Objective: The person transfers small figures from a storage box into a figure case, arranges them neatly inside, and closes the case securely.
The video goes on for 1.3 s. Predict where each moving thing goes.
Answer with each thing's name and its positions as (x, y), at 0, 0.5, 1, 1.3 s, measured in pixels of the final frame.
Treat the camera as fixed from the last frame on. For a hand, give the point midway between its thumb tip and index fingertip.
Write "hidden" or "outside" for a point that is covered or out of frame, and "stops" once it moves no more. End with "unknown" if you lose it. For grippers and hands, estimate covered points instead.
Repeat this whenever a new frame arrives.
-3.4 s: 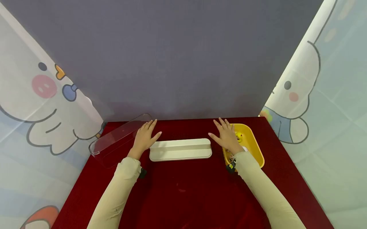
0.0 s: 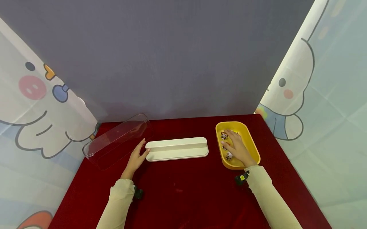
left hand: (144, 146) (144, 149) (147, 151) (148, 153)

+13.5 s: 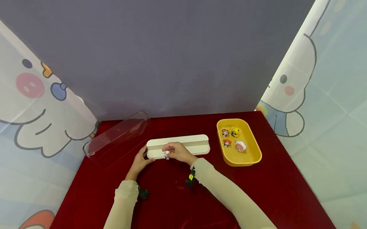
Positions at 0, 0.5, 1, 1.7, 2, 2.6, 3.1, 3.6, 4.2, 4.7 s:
small white-haired figurine: (167, 155) (163, 154) (159, 152) stops
right hand: (161, 155) (157, 155) (153, 153) (150, 152) (149, 152) (150, 152) (149, 152) (149, 152) (150, 152) (152, 149)

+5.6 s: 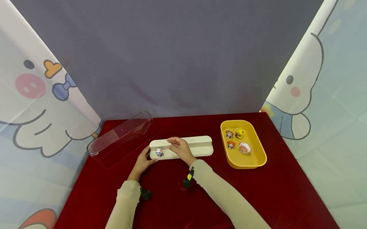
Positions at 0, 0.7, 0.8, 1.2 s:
right hand: (166, 145) (183, 142) (186, 142) (200, 139)

